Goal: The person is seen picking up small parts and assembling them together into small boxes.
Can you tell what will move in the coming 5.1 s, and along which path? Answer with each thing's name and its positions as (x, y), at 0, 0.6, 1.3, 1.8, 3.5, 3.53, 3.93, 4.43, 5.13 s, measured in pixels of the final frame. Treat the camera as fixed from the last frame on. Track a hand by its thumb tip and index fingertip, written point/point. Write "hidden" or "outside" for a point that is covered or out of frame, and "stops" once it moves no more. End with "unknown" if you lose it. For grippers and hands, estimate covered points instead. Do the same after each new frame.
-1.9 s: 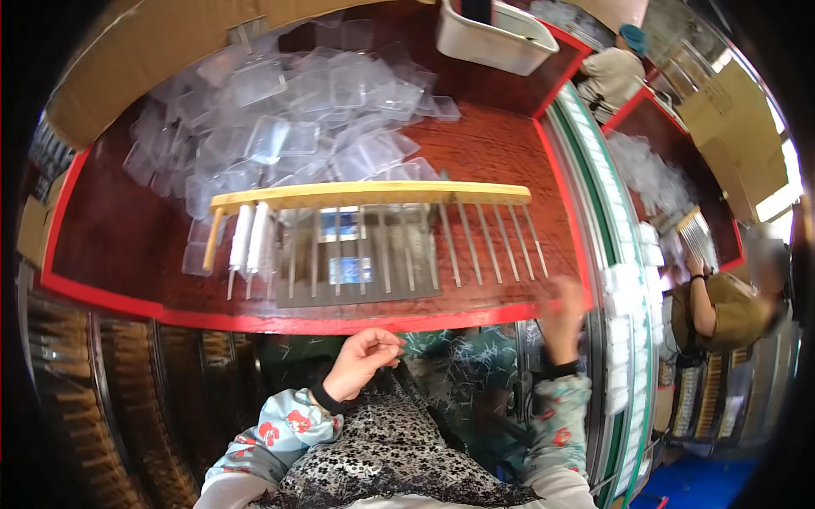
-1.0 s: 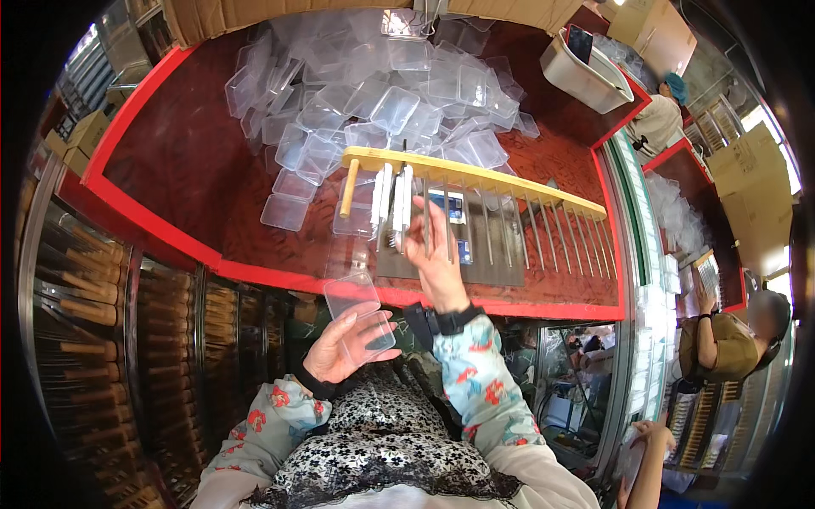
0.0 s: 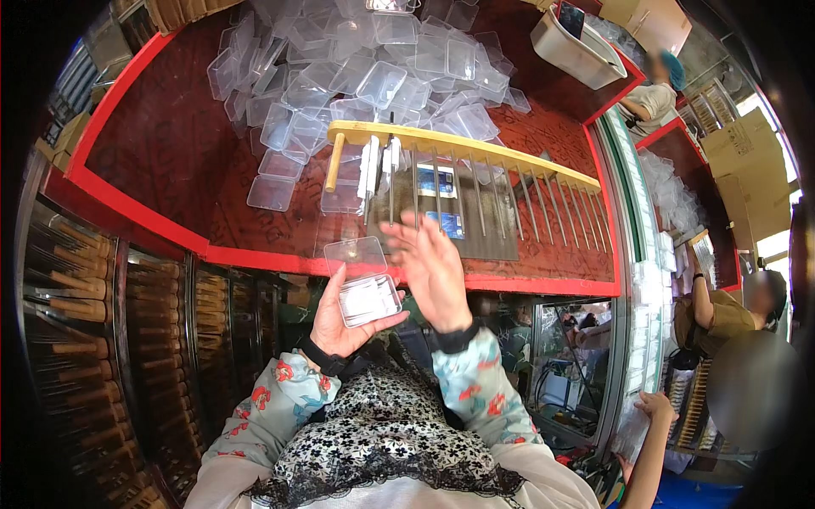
clear hinged plastic box: (364, 285) (334, 279) (431, 307) (492, 314) (540, 334) (554, 331) (639, 308) hidden hidden
bunch of white floss picks: (368, 300) (340, 295) hidden hidden hidden hidden hidden hidden hidden
bunch of white floss picks: (395, 155) (397, 173) (431, 320) hidden hidden hidden hidden hidden hidden
left hand: (340, 263)/(385, 270) (315, 262)/(353, 266) (417, 271)/(447, 290) (484, 308)/(493, 302) (542, 315)/(544, 306) (543, 317)/(544, 305) (505, 308)/(509, 308) (448, 306)/(453, 306) (298, 233)/(295, 221)
right hand: (405, 247)/(402, 218) (391, 188)/(408, 157) (437, 318)/(462, 285) (490, 337)/(499, 324) (524, 348)/(556, 331) (539, 344)/(571, 331) (620, 308)/(645, 309) (615, 333)/(628, 336) (326, 219)/(335, 179)

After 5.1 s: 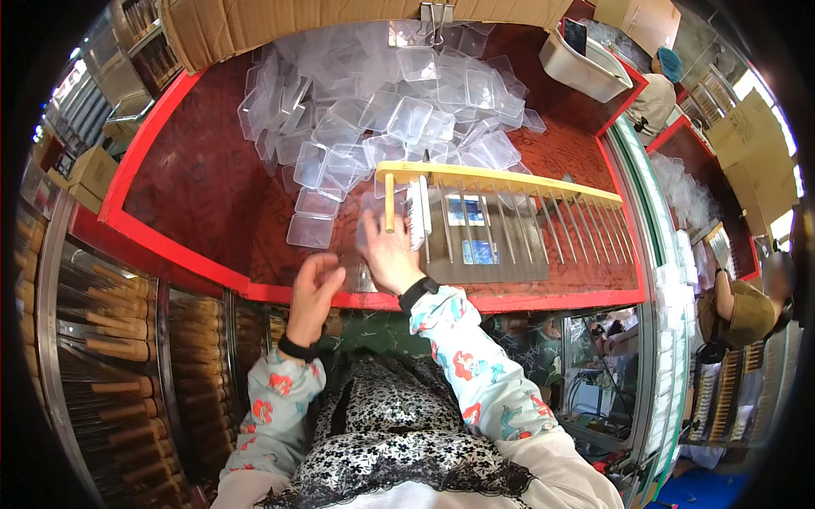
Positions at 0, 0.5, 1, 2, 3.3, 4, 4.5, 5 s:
clear hinged plastic box: (377, 227) (372, 345) (360, 312) (380, 303) (351, 308) (351, 310) (418, 326) (496, 339)
bunch of white floss picks: (418, 213) (418, 213) (414, 220) (387, 320) (357, 324) (356, 327) hidden hidden
bunch of white floss picks: hidden hidden hidden (413, 203) (410, 209) (410, 217) (413, 338) hidden
left hand: (338, 271)/(333, 258) (366, 355)/(365, 344) (345, 310)/(371, 307) (358, 287)/(400, 289) (327, 294)/(370, 294) (329, 296)/(371, 297) (398, 297)/(437, 309) (487, 295)/(513, 334)
right hand: (362, 255)/(369, 215) (415, 279)/(433, 240) (409, 255)/(424, 212) (443, 236)/(428, 230) (404, 223)/(421, 189) (402, 234)/(413, 199) (415, 352)/(418, 318) (516, 319)/(517, 314)

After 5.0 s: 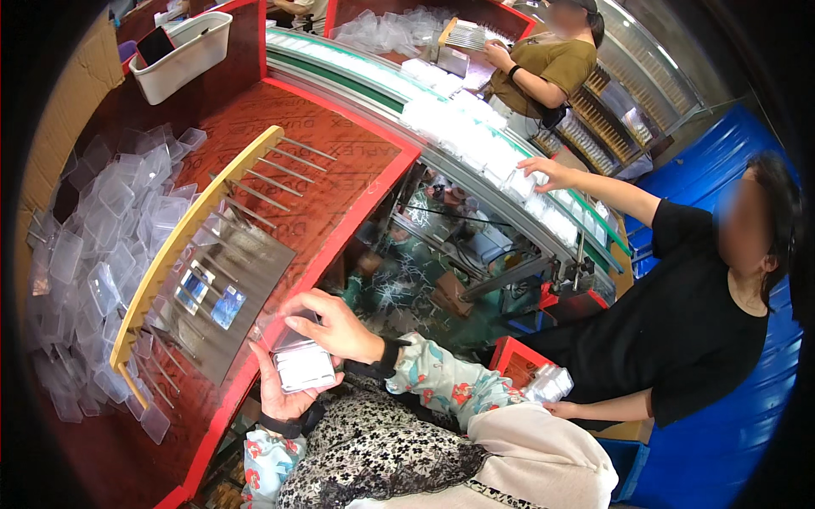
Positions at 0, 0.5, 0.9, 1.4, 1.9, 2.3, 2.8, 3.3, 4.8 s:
wooden rack with metal pins: (178, 239) (178, 239) (178, 239) (178, 239) (178, 239) (178, 239) (178, 239) (174, 275) hidden
clear hinged plastic box: (301, 356) (314, 319) (318, 313) (333, 313) (370, 260) (428, 106) (422, 115) hidden hidden
left hand: (257, 336)/(313, 332) (323, 333)/(298, 303) (317, 312)/(304, 300) (341, 313)/(326, 307) (351, 275)/(346, 254) (331, 287)/(330, 278) (324, 282)/(323, 278) (275, 314)/(275, 308) unknown
right hand: (292, 330)/(294, 320) (328, 316)/(323, 299) (328, 312)/(326, 291) (350, 311)/(342, 286) (376, 279)/(388, 236) (425, 118)/(437, 94) (415, 130)/(427, 96) (248, 173)/(255, 162) outside

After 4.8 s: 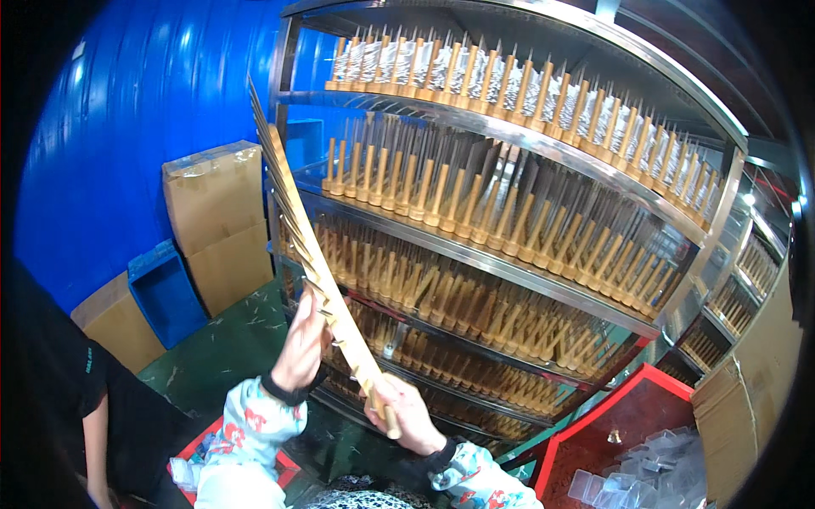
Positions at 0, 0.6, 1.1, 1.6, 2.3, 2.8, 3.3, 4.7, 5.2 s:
wooden rack with metal pins: (316, 267) (293, 193) (327, 167) (324, 164) (324, 164) (324, 164) hidden hidden hidden
wooden pin rack loaded with white floss picks: (340, 64) (340, 64) (340, 64) (339, 65) (225, 79) (161, 189) (516, 409) hidden outside
left hand: (330, 314)/(329, 278) (265, 192)/(270, 180) (326, 176)/(317, 176) (344, 45)/(344, 51) (123, 70)/(123, 92) (323, 98)/(332, 109) (461, 282)/(470, 288) outside outside
right hand: (375, 381)/(363, 393) (389, 351)/(376, 362) (439, 384)/(431, 388) (432, 393)/(426, 396) (376, 424)/(369, 428) (441, 412)/(431, 407) (692, 434)/(681, 426) unknown

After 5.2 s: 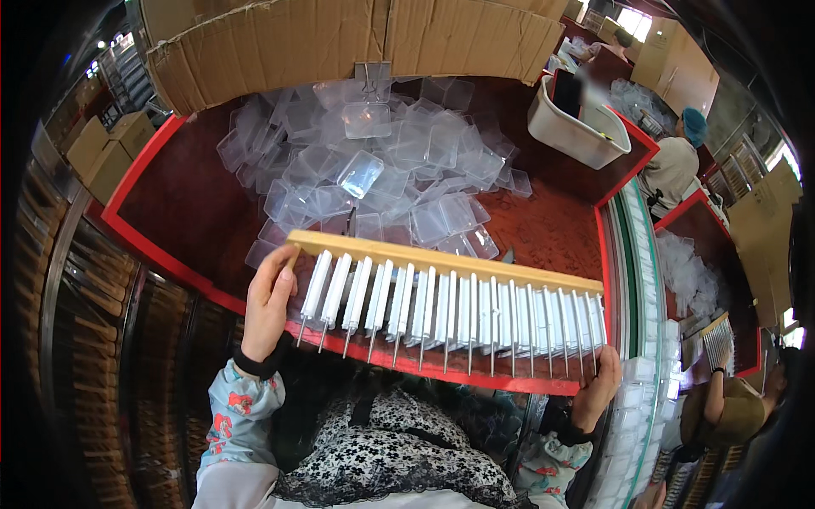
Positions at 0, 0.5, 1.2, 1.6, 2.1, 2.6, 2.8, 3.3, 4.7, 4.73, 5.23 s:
wooden pin rack loaded with white floss picks: (443, 299) (454, 277) (459, 288) (437, 274) stops
clear hinged plastic box: hidden hidden hidden hidden hidden hidden hidden (549, 325) (508, 383) (509, 388) (489, 376)
clear hinged plastic box: hidden hidden hidden hidden hidden (516, 248) (539, 256) (543, 272) stops
bunch of white floss picks: hidden hidden hidden hidden hidden hidden hidden (526, 300) (500, 404) (497, 405) (475, 390)
left hand: (293, 268)/(302, 255) (312, 248)/(312, 232) (287, 248)/(289, 229) (246, 249)/(248, 231) (366, 344)/(362, 338) (368, 335)/(362, 337) (373, 338)/(368, 341) (446, 380)/(448, 380) (500, 369)/(520, 381) (502, 371)/(522, 383) (484, 358)/(506, 374)
right hand: (608, 346)/(599, 358) (617, 326)/(607, 337) (571, 340)/(565, 351) (544, 325)/(546, 341) (492, 161)/(507, 145) (506, 225)/(511, 226) (532, 275)/(532, 277) (531, 344)/(540, 341) (499, 423)/(527, 394) (498, 425)/(522, 395) (530, 349)/(551, 322)

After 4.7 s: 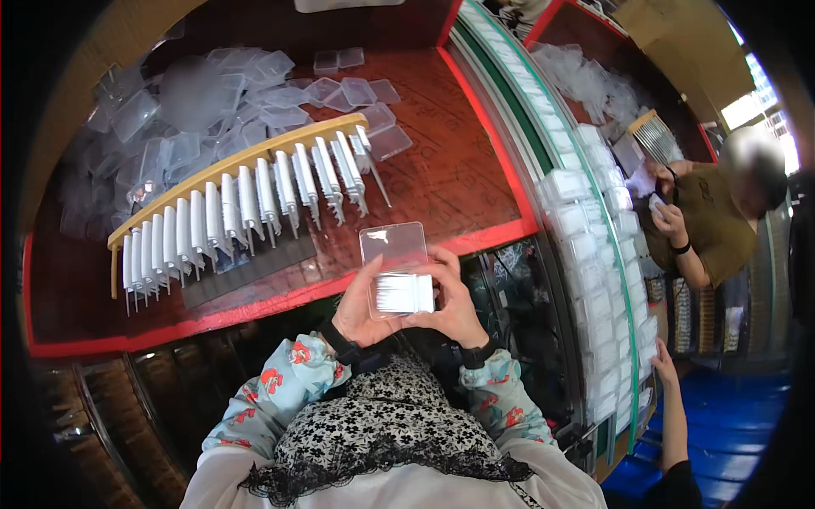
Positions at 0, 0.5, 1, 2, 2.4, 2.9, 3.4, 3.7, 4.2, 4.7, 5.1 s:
clear hinged plastic box: (397, 270) (372, 267) (353, 274) (433, 306) (416, 304) (422, 318) (449, 319) (511, 380) (602, 410) (606, 430) hidden
bunch of white floss picks: (405, 293) (378, 287) (361, 294) hidden hidden hidden hidden hidden hidden hidden hidden
bunch of white floss picks: (360, 143) (360, 143) (380, 180) hidden hidden hidden hidden hidden hidden hidden hidden
left hand: (374, 254)/(412, 256) (352, 250)/(393, 255) (332, 261)/(371, 262) (425, 306)/(434, 275) (420, 306)/(415, 286) (423, 321)/(420, 300) (440, 314)/(448, 297) (512, 377)/(523, 348) (527, 399)/(559, 359) (501, 372)/(507, 366) (477, 353)/(483, 348)
right hand: (405, 317)/(415, 270) (393, 215)/(405, 173) (377, 201)/(377, 170) (441, 322)/(450, 299) (429, 314)/(443, 297) (436, 328)/(451, 301) (433, 342)/(459, 323) (501, 393)/(529, 370) (603, 423)/(619, 418) (612, 428)/(607, 433) (615, 388)/(624, 377)

